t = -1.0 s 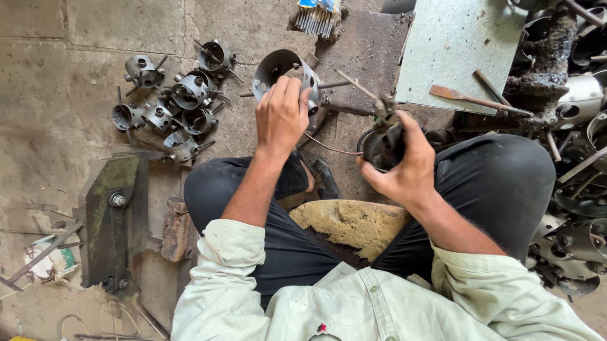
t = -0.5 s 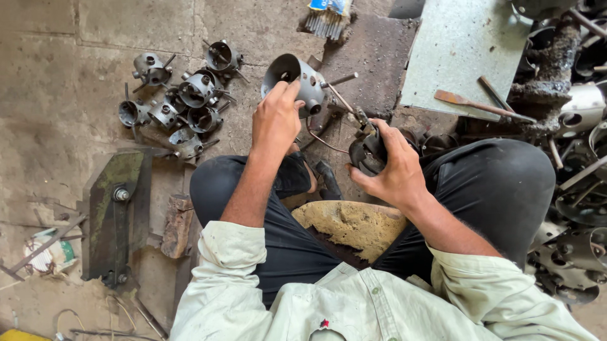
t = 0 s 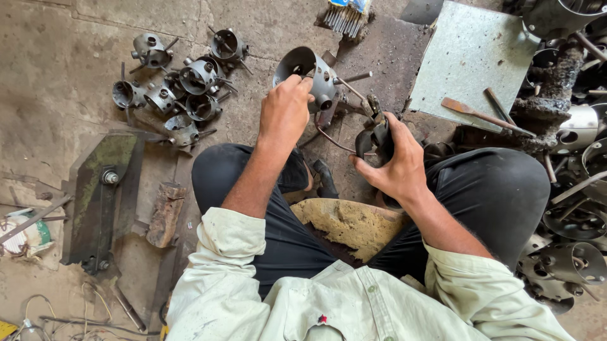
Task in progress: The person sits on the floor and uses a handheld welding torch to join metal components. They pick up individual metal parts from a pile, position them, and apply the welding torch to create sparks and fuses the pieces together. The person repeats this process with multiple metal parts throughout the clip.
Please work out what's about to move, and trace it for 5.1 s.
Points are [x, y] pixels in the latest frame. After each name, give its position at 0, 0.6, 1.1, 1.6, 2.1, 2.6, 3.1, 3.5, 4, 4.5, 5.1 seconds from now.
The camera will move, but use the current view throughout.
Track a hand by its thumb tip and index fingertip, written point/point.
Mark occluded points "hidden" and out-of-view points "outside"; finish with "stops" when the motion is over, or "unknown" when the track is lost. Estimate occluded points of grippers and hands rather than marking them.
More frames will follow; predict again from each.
right hand: [356, 158]/[385, 110] [356, 156]/[388, 107] [353, 155]/[383, 107] [353, 155]/[382, 107] [352, 149]/[371, 109] [353, 154]/[384, 105] [350, 152]/[381, 106] [355, 149]/[388, 104] [352, 156]/[382, 110] stops

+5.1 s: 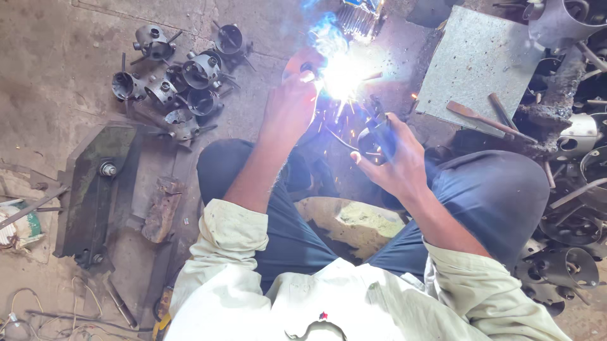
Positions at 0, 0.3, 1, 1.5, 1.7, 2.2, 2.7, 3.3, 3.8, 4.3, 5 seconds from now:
black welding electrode holder: [377, 133] [382, 135] [377, 134] [384, 134] [380, 133] [377, 133] [377, 131] [377, 131] [376, 131] [376, 131] [393, 127]
right hand: [358, 154]/[391, 112] [363, 155]/[395, 112] [358, 158]/[387, 115] [363, 154]/[393, 112] [361, 158]/[391, 113] [359, 158]/[390, 113] [356, 155]/[387, 110] [359, 154]/[389, 111] [355, 155]/[387, 111] [353, 153]/[385, 111] [367, 143]/[403, 102]

